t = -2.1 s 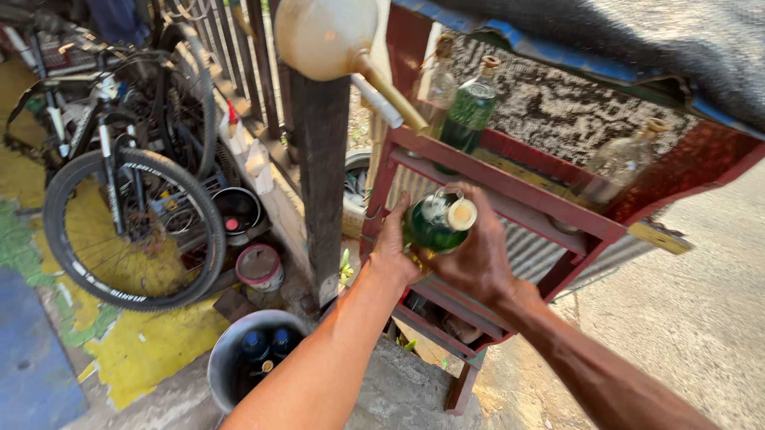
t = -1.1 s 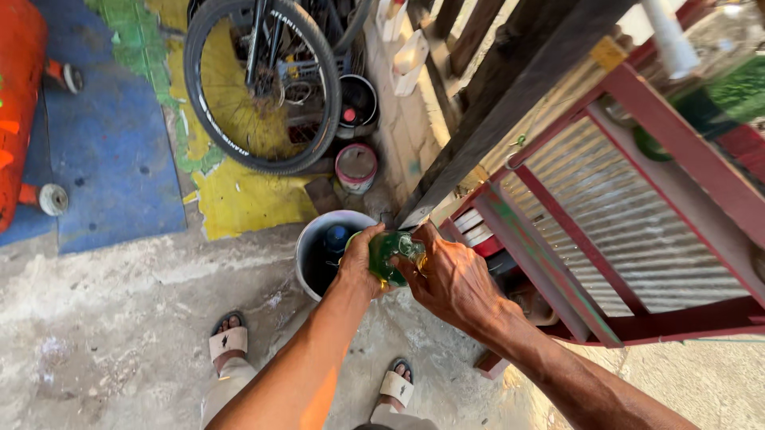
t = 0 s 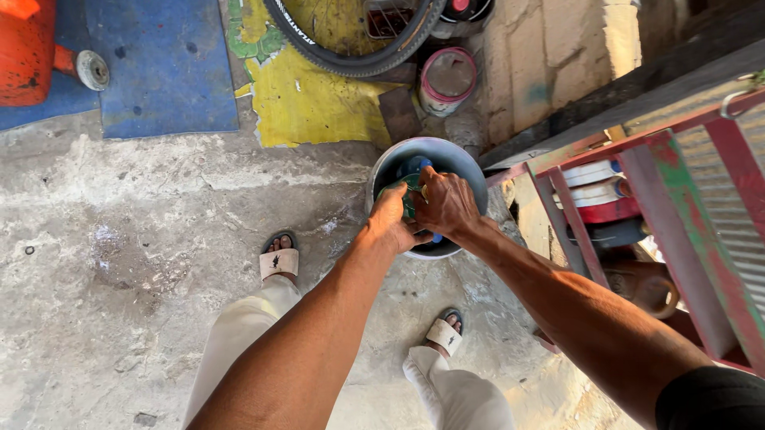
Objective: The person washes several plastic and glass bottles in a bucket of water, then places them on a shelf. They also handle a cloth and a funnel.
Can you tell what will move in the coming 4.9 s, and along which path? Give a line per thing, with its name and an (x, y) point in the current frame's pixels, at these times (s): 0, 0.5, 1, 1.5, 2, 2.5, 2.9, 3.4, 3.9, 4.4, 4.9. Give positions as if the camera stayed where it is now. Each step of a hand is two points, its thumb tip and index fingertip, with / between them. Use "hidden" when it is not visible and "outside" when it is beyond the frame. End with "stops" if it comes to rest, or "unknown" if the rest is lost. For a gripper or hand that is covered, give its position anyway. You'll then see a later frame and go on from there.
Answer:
glass bottle of green liquid with a pale cork: (414, 197) (390, 179) (389, 179) (386, 180) (390, 181) (393, 184) stops
left hand: (404, 184)/(417, 191) (392, 178)/(401, 185) (393, 184)/(395, 195) (387, 183)/(386, 192) (390, 182)/(392, 194) (421, 167)/(429, 176) (528, 148)/(537, 161) outside outside outside outside
right hand: (415, 198)/(427, 186) (392, 188)/(403, 172) (386, 176)/(397, 171) (386, 181)/(388, 169) (390, 184)/(396, 174) (428, 169)/(434, 173) (560, 155)/(560, 159) outside outside outside outside

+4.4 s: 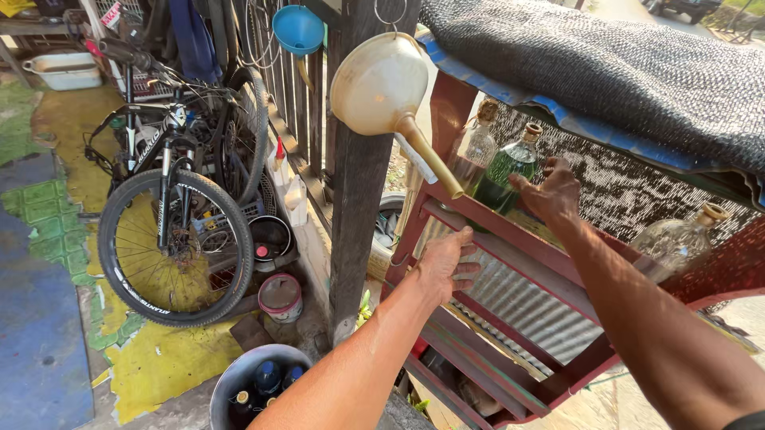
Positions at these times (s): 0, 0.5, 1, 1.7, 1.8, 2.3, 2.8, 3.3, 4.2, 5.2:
glass bottle of green liquid with a brown cork: (507, 172) (505, 172) (526, 181) (518, 208) (505, 217) (421, 262) (331, 316) (265, 372) (206, 428) (226, 428)
left hand: (468, 229)/(473, 237) (465, 190)/(484, 208) (470, 191)/(479, 215) (471, 201)/(505, 216) (460, 204)/(496, 213) (399, 228)/(420, 239) (315, 286)/(339, 291) (258, 347)/(283, 350) outside/(229, 429) outside
right hand: (510, 180)/(551, 163) (493, 182)/(494, 164) (510, 186)/(556, 152) (499, 229)/(536, 177) (488, 244)/(520, 190) (405, 300)/(421, 238) (319, 330)/(334, 277) (256, 366)/(272, 356) (209, 426)/(219, 413) outside/(229, 422)

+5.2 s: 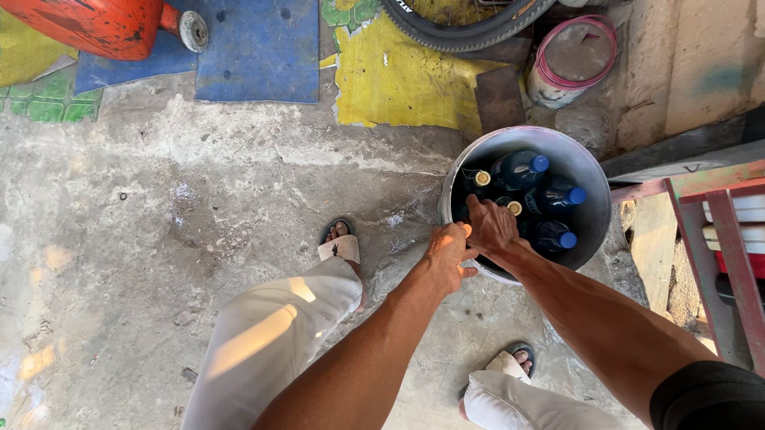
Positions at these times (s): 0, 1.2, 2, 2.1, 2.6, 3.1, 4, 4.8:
left hand: (465, 226)/(466, 227) (534, 205)/(535, 214) unknown
right hand: (462, 230)/(474, 209) (534, 205)/(554, 181) unknown

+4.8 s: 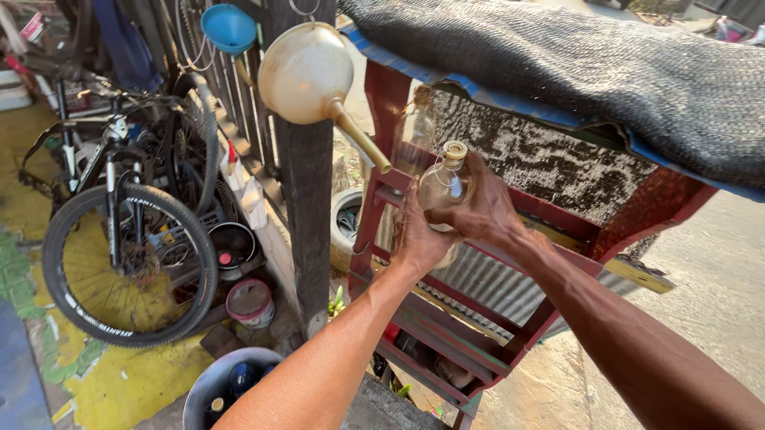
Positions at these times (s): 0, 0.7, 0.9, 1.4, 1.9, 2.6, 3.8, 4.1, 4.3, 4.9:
clear glass bottle with a wire loop: (442, 195) (373, 243) (346, 249) (281, 255) (259, 265) (190, 296) outside outside outside outside
clear glass bottle with a wrapped neck: (417, 129) (417, 129) (421, 130) (418, 129) (440, 141) (405, 228) outside outside outside outside
left hand: (471, 234)/(412, 175) (398, 267)/(351, 230) (372, 273)/(322, 238) (314, 276)/(256, 245) (291, 282)/(240, 256) (227, 313)/(159, 284) outside outside outside outside
right hand: (432, 218)/(454, 167) (423, 149)/(439, 137) (402, 149)/(421, 140) (400, 146)/(400, 155) (433, 161)/(447, 153) (387, 248)/(416, 213) outside outside outside outside

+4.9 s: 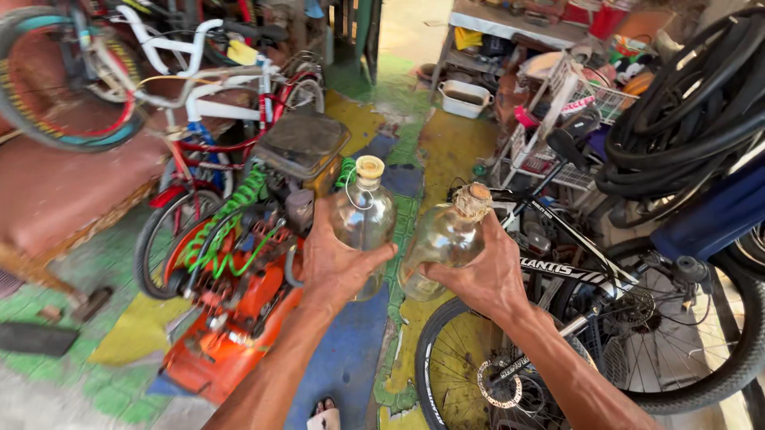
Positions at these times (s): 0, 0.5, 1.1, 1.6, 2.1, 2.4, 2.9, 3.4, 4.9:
clear glass bottle with a wire loop: (362, 217) (370, 108) (421, 53) (449, 28) outside outside outside outside outside
clear glass bottle with a wrapped neck: (445, 241) (418, 132) (459, 70) (479, 38) outside outside outside outside outside
left hand: (393, 251)/(341, 200) (389, 132)/(362, 95) (434, 65)/(412, 42) (461, 39)/(443, 20) outside outside outside outside outside
right hand: (426, 269)/(459, 211) (402, 148)/(433, 115) (447, 81)/(468, 65) (468, 46)/(488, 29) outside outside outside outside outside

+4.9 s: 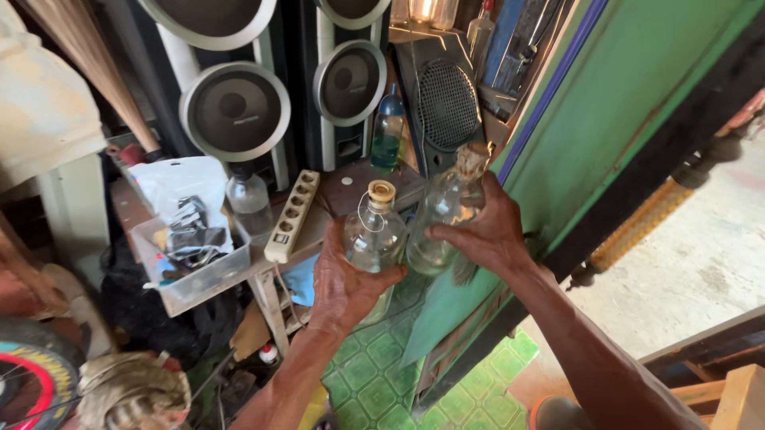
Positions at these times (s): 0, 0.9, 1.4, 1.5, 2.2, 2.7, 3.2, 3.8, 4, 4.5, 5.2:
clear glass bottle with a wire loop: (373, 239) (407, 129) (436, 86) (444, 73) outside outside outside outside outside outside outside
clear glass bottle with a wrapped neck: (446, 215) (504, 152) (504, 84) (507, 65) outside outside outside outside outside stops
green door: (598, 143) (586, 129) (592, 130) (595, 119) (550, 36) stops
left hand: (404, 273)/(349, 219) (424, 161)/(398, 122) (452, 116)/(428, 85) (460, 101)/(436, 74) (486, 19)/outside outside outside outside outside outside (432, 3)/outside
right hand: (429, 231)/(463, 178) (508, 204)/(533, 165) (502, 121)/(542, 96) (501, 102)/(537, 69) (506, 24)/outside outside outside outside outside (430, 11)/outside (441, 9)/(455, 0)

